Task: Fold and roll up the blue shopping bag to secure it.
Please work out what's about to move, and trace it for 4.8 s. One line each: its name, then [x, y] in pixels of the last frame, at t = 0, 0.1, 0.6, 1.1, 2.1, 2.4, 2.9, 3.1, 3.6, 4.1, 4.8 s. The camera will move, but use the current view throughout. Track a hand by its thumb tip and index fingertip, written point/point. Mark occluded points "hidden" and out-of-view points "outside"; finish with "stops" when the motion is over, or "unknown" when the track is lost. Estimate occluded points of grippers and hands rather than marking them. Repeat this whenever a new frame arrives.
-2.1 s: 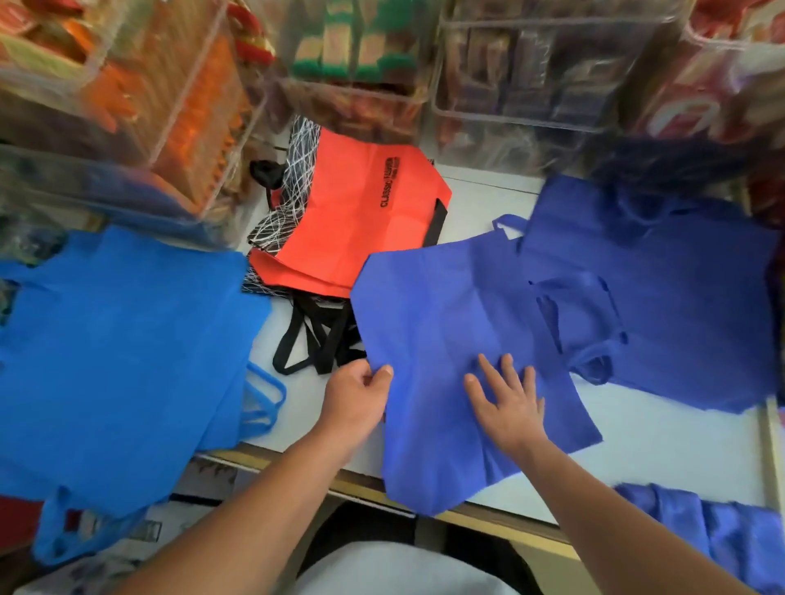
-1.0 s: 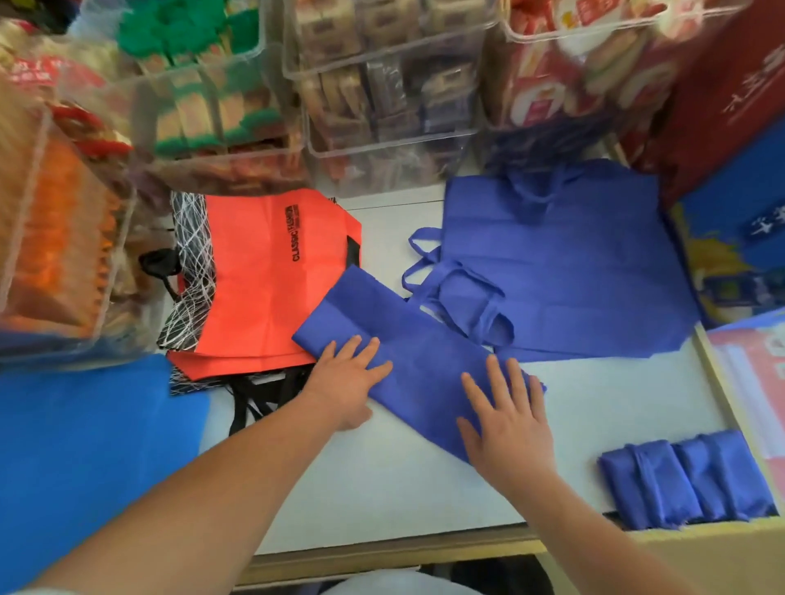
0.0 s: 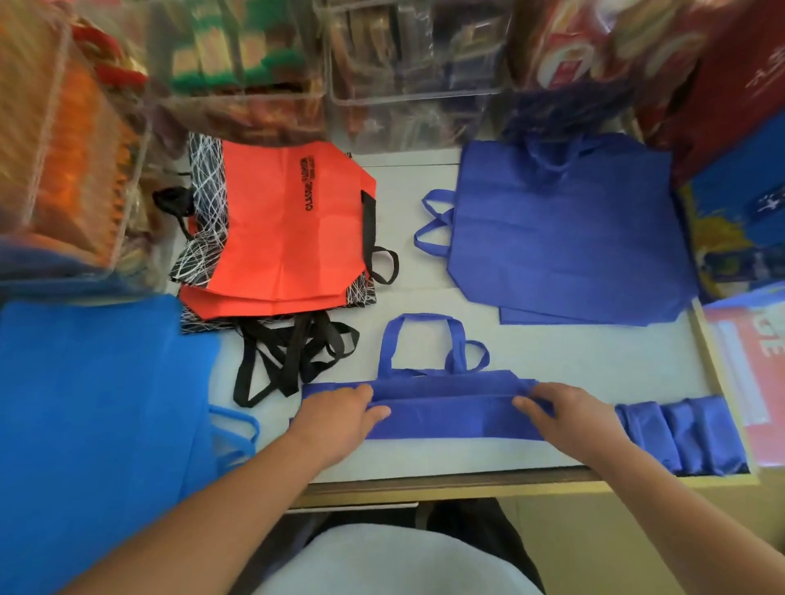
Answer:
dark blue shopping bag: [442, 407] [442, 405] [429, 397] [430, 399] [446, 401] [444, 391] [443, 383] [441, 374] [436, 339] [438, 324] [426, 387]
left hand: [384, 405]/[361, 409] [382, 393]/[363, 387] [378, 410]/[381, 370] [364, 415]/[364, 377] [367, 423]/[373, 382] [374, 423]/[373, 379] [376, 420]/[372, 381] [380, 415]/[376, 378] [428, 436]/[414, 395] [413, 436]/[411, 409] [436, 369]/[403, 313]
right hand: [517, 396]/[528, 406] [518, 388]/[523, 394] [488, 379]/[484, 355] [493, 371]/[492, 366] [468, 307]/[454, 299] [496, 305]/[486, 282] [520, 330]/[543, 315] [512, 316]/[516, 308] [447, 300]/[460, 260] [430, 365]/[436, 323] [447, 385]/[459, 406]

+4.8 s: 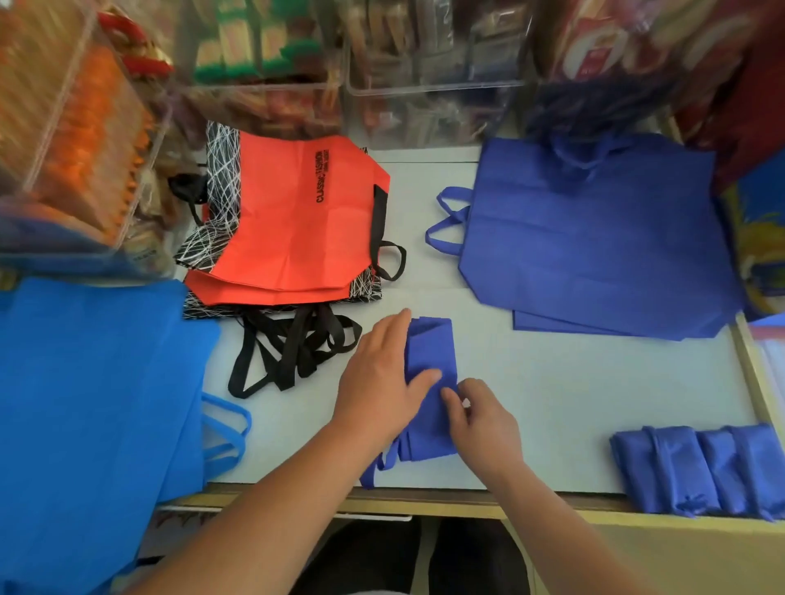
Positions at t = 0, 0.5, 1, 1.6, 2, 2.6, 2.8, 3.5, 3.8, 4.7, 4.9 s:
dark blue shopping bag: [426, 388] [426, 388] [426, 388] [425, 384] [423, 381] [425, 383] [451, 393] stops
left hand: [436, 367]/[405, 306] [422, 418]/[419, 358] [423, 448]/[425, 400] [416, 369]/[400, 382] [402, 378]/[398, 349] [409, 406]/[413, 366] [463, 413]/[469, 378] [374, 384]/[375, 373] [400, 404]/[410, 408] [417, 380]/[406, 386] [399, 382]/[398, 377]
right hand: [449, 388]/[461, 411] [429, 368]/[445, 319] [434, 328]/[431, 320] [444, 328]/[422, 341] [421, 354]/[422, 352] [431, 350]/[434, 348] [462, 360]/[455, 347] [447, 370]/[460, 337] [450, 367]/[456, 336] [434, 375]/[451, 344] [437, 375]/[450, 345]

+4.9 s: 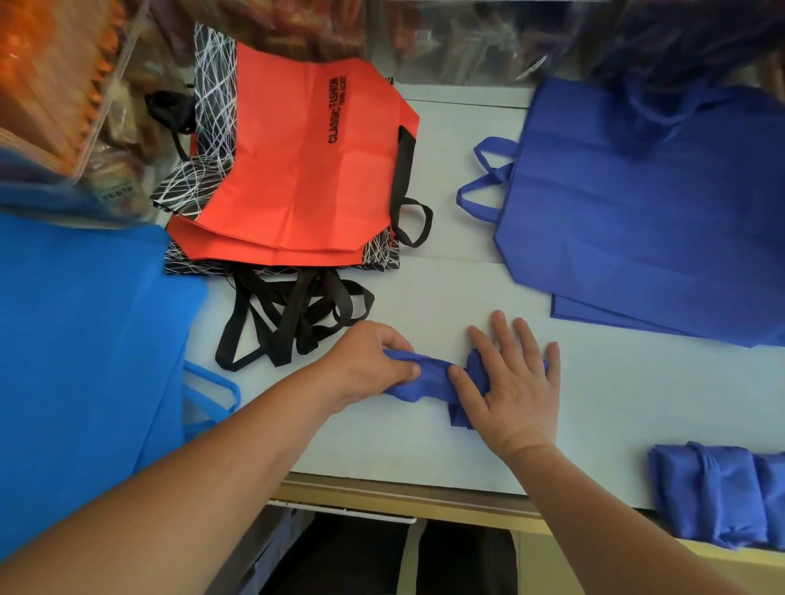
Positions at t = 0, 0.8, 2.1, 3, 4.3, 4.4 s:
dark blue shopping bag: [476, 386] [475, 386] [478, 384] [477, 393] [485, 398] [487, 401]
left hand: [414, 370]/[413, 363] [437, 363]/[433, 359] [422, 326]/[417, 328] [397, 419]/[396, 392] [401, 377]/[387, 399] [404, 372]/[388, 384]
right hand: [460, 365]/[475, 330] [465, 361]/[475, 329] [453, 368]/[473, 330] [455, 373]/[468, 330] [450, 377]/[456, 340] [449, 377]/[454, 343]

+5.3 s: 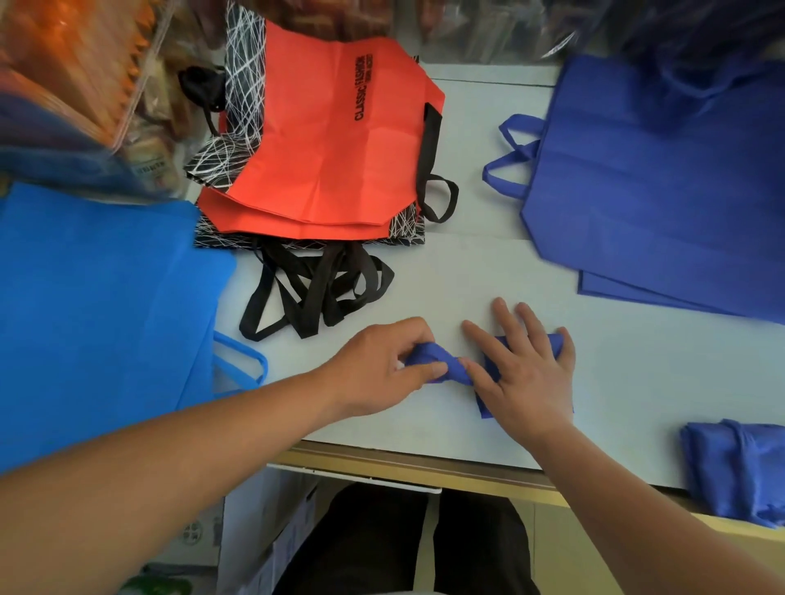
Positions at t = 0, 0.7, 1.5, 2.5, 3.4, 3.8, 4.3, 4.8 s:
dark blue shopping bag: [509, 374] [515, 373] [535, 393] outside outside outside outside outside
left hand: [445, 365]/[427, 362] [436, 352]/[417, 377] [451, 343]/[436, 367] [652, 362]/[655, 381] [743, 431]/[718, 361] [758, 395]/[697, 377] [683, 372]/[684, 369] [771, 408]/[747, 417]
right hand: [469, 354]/[470, 323] [465, 363]/[470, 329] [536, 366]/[591, 355] outside outside outside outside outside

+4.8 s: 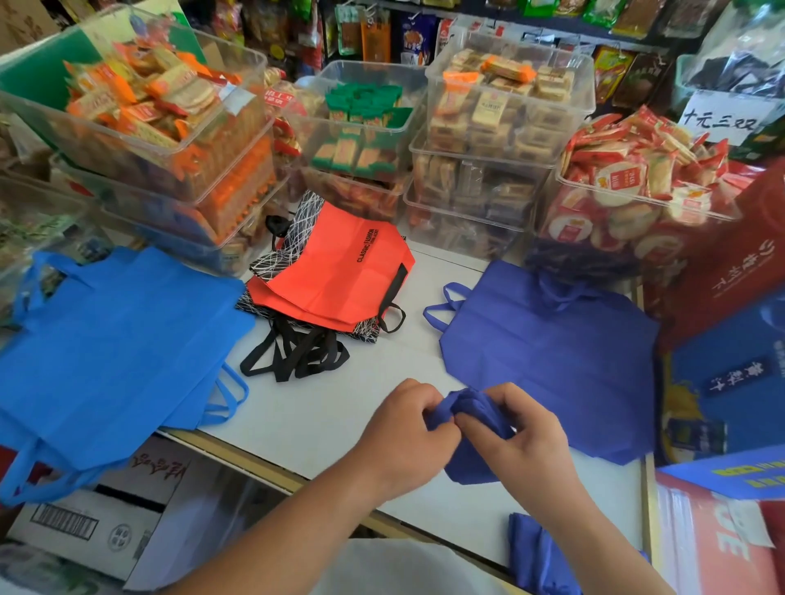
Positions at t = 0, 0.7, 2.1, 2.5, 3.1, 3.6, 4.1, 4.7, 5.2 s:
dark blue shopping bag: [473, 432] [489, 421] [507, 442] [578, 464] [643, 469] [660, 476] [649, 484] [635, 484] [636, 486]
left hand: [446, 422]/[438, 425] [468, 375]/[460, 412] [500, 409]/[500, 388] [561, 429]/[561, 407] [598, 422]/[591, 427] [613, 454]/[601, 447] [598, 432]/[586, 437] [578, 438]/[589, 446] [584, 438]/[604, 447]
right hand: [464, 418]/[473, 417] [476, 417]/[483, 400] [519, 420]/[532, 411] [600, 441]/[618, 445] [604, 473]/[630, 441] [614, 494]/[630, 443] [615, 464]/[627, 465] [597, 472]/[608, 468] [611, 475]/[618, 467]

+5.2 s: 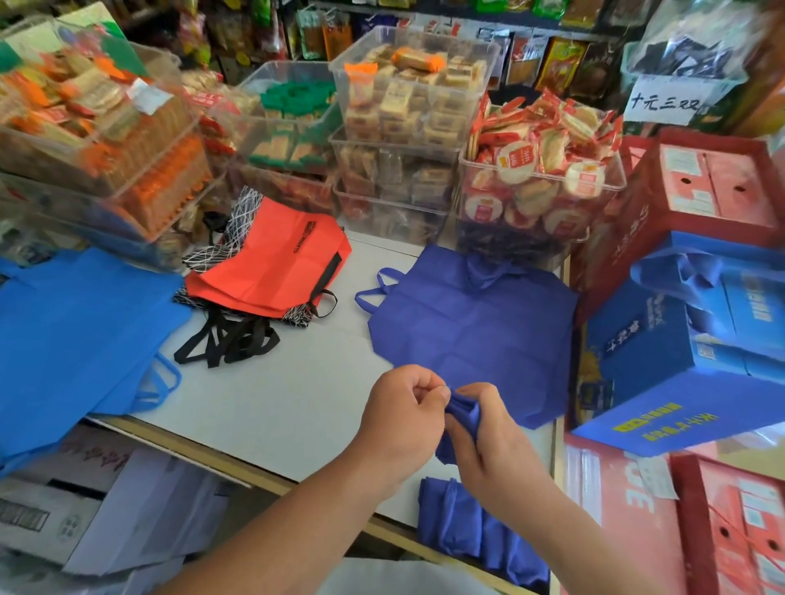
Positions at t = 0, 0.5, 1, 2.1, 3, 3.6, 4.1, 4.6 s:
dark blue shopping bag: [461, 423] [477, 416] [489, 436] [501, 451] [529, 467] [515, 461] stops
dark blue shopping bag: [475, 329] [475, 329] [475, 329] [475, 329] [475, 329] [469, 326] [382, 345] [347, 348]
left hand: [435, 388]/[448, 394] [457, 404]/[457, 383] [476, 434]/[465, 408] [513, 456]/[512, 451] [499, 436]/[485, 434] [434, 359]/[429, 362] [287, 372]/[298, 358] [241, 452]/[260, 440]
right hand: [447, 417]/[456, 410] [494, 409]/[492, 394] [497, 432]/[498, 416] [518, 440]/[508, 427] [558, 449]/[552, 444] [512, 394]/[508, 385] [361, 409]/[371, 402] [324, 413]/[339, 401]

